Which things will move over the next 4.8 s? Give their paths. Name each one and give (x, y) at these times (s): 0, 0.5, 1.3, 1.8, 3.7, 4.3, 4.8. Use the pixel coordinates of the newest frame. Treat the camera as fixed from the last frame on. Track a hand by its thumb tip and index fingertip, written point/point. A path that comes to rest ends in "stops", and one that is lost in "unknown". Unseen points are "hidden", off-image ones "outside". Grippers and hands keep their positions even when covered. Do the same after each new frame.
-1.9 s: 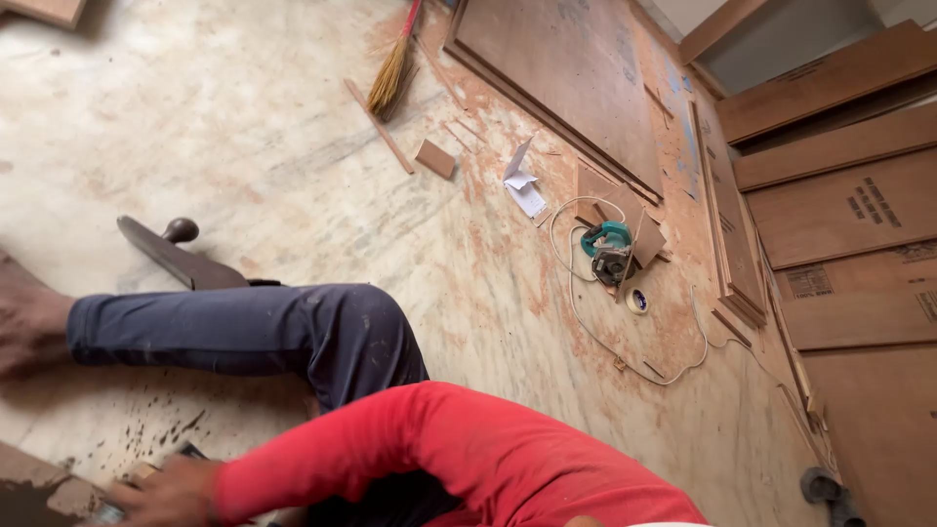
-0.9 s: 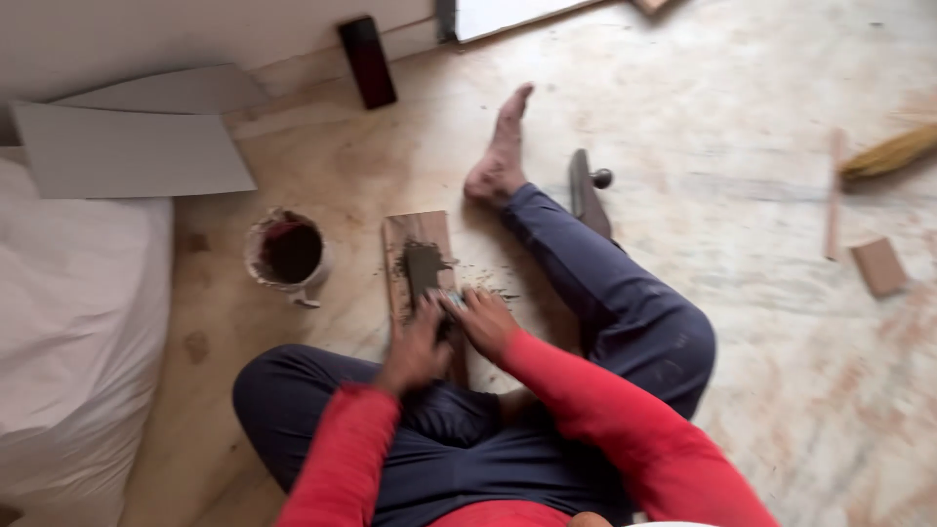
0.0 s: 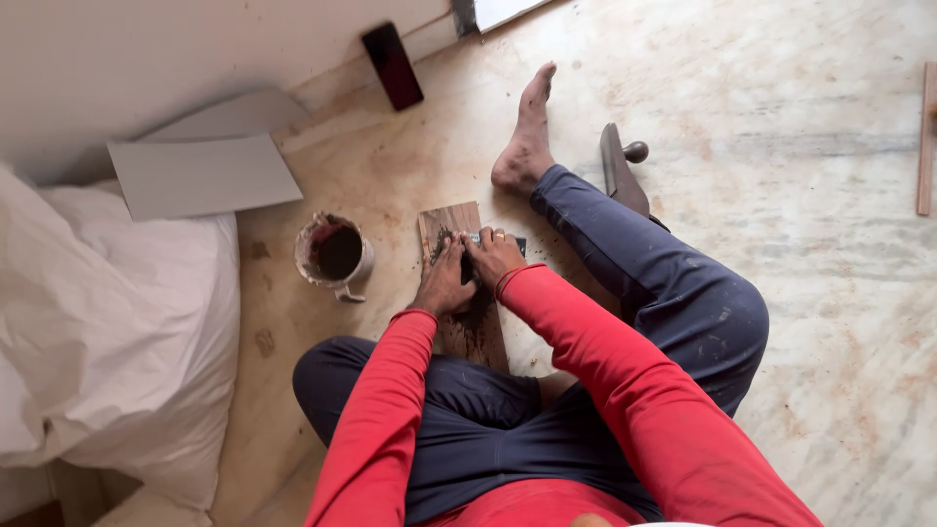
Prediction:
flat metal plane blade: (495, 243) (490, 245) (495, 291) (489, 270) (512, 273) (477, 238) (473, 238)
left hand: (476, 287)/(456, 238) (471, 291)/(451, 239) (485, 340)/(464, 284) (474, 324)/(457, 270) unknown
right hand: (479, 262)/(468, 230) (472, 263)/(462, 232) (486, 314)/(467, 274) (480, 300)/(466, 259) (489, 289)/(480, 263) (487, 261)/(458, 235) (485, 261)/(453, 236)

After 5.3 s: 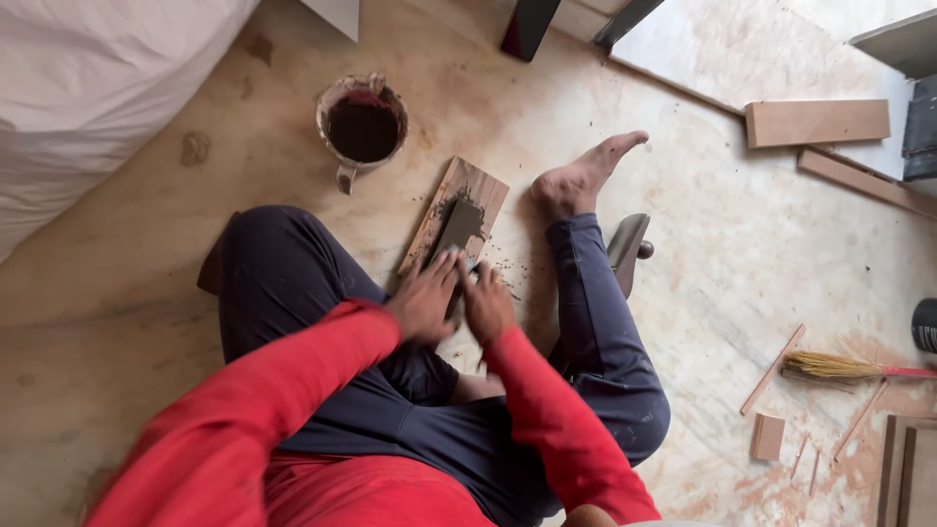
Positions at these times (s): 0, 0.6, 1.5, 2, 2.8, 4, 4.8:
flat metal plane blade: (471, 271) (476, 325) (454, 328) (459, 329) (472, 314) (461, 278) (463, 274)
left hand: (445, 328)/(453, 267) (464, 283)/(460, 232) (462, 285)/(463, 258) (455, 267)/(461, 258) (457, 290)/(463, 267) (451, 328)/(455, 278) (462, 344)/(450, 281)
right hand: (471, 295)/(461, 255) (481, 332)/(474, 296) (453, 340)/(448, 304) (460, 338)/(449, 309) (452, 327)/(491, 293) (454, 283)/(447, 253) (448, 285)/(444, 262)

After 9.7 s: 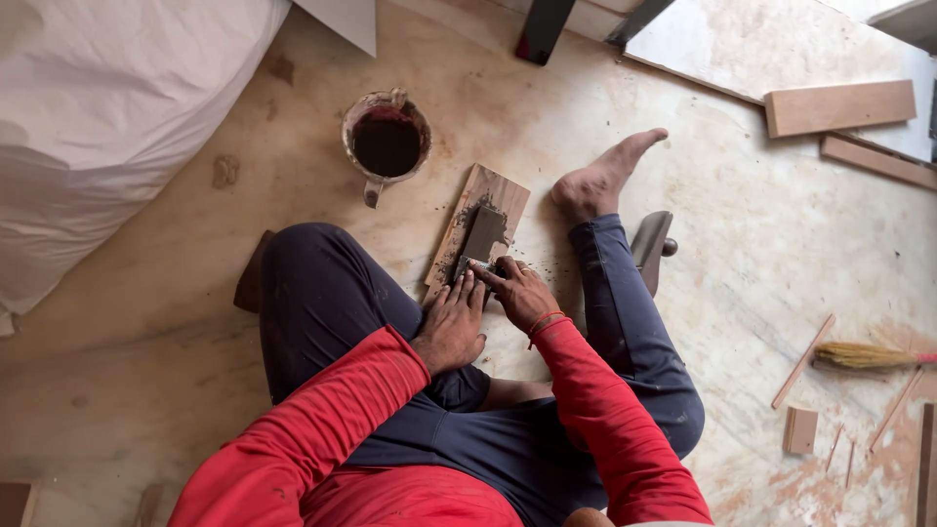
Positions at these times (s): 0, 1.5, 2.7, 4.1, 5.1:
flat metal plane blade: (493, 277) (513, 234) (514, 278) (526, 234) (527, 248)
left hand: (484, 335)/(476, 278) (501, 275)/(499, 229) (476, 313)/(487, 254) (491, 266)/(496, 213) (496, 272)/(496, 224)
right hand: (497, 289)/(471, 262) (522, 249)/(502, 209) (490, 280)/(482, 249) (498, 242)/(500, 201) (497, 259)/(501, 213)

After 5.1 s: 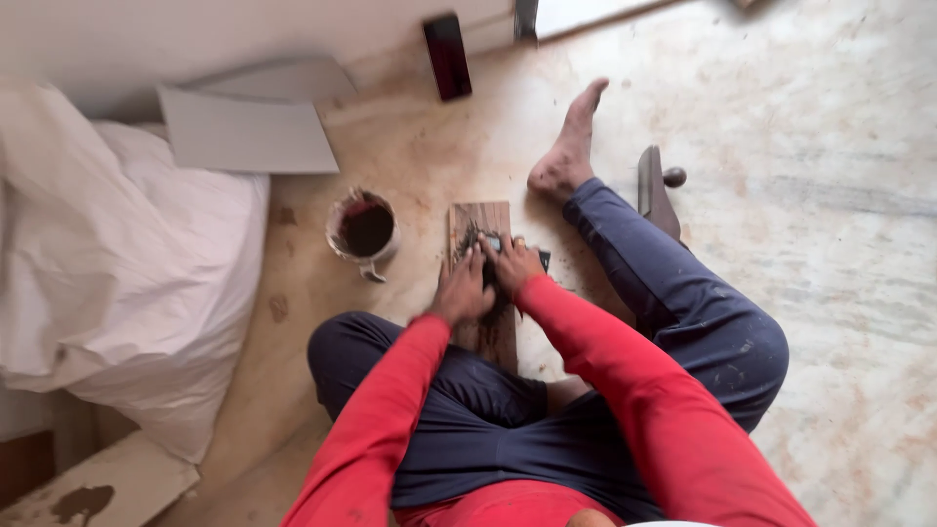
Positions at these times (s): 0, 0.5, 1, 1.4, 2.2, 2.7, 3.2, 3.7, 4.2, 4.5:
flat metal plane blade: (515, 253) (501, 301) (496, 308) (493, 317) (496, 317) (504, 316) (512, 316) (508, 312) (505, 311) (501, 300)
left hand: (494, 289)/(476, 248) (361, 217)/(358, 214) (363, 233)/(364, 226) (365, 213)/(368, 206) (487, 329)/(501, 288) (478, 327)/(502, 276) (483, 338)/(507, 284) (469, 301)/(475, 253) (484, 291)/(469, 257) (475, 287)/(472, 263)
right hand: (498, 276)/(478, 236) (510, 299)/(494, 275) (502, 304)/(486, 284) (497, 307)/(479, 290) (505, 293)/(490, 295) (509, 303)/(497, 306) (509, 303)/(495, 301) (509, 307)/(501, 299) (514, 310)/(503, 302) (491, 321)/(499, 284)

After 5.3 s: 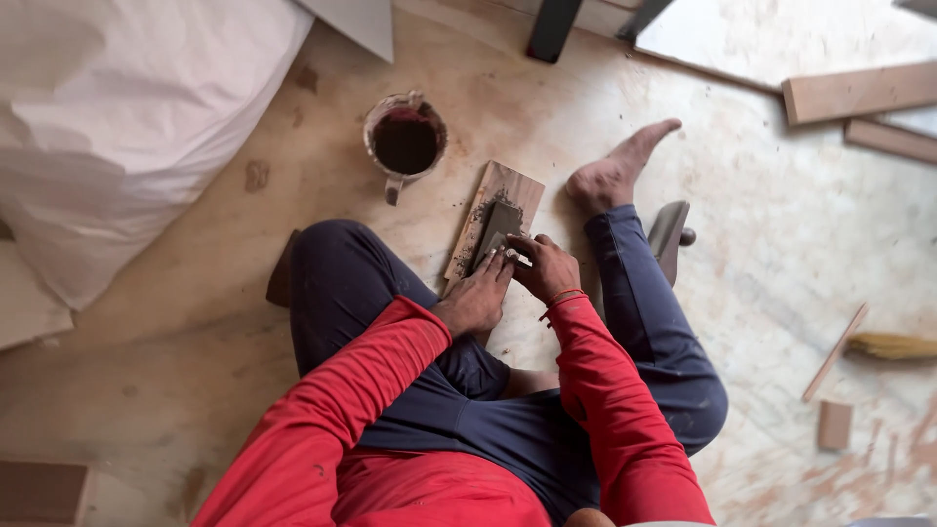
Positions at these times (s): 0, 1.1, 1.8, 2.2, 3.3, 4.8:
flat metal plane blade: (512, 253) (510, 269) (524, 226) (519, 251) (522, 258) (518, 259)
left hand: (497, 295)/(506, 258) (504, 326)/(500, 262) (527, 287)/(513, 226) (517, 307)/(508, 246) (511, 313)/(509, 256) (515, 307)/(504, 247)
right hand: (511, 263)/(509, 239) (502, 272)/(494, 250) (514, 232)/(511, 214) (508, 251)/(506, 233) (505, 264)/(502, 245) (504, 260)/(501, 236)

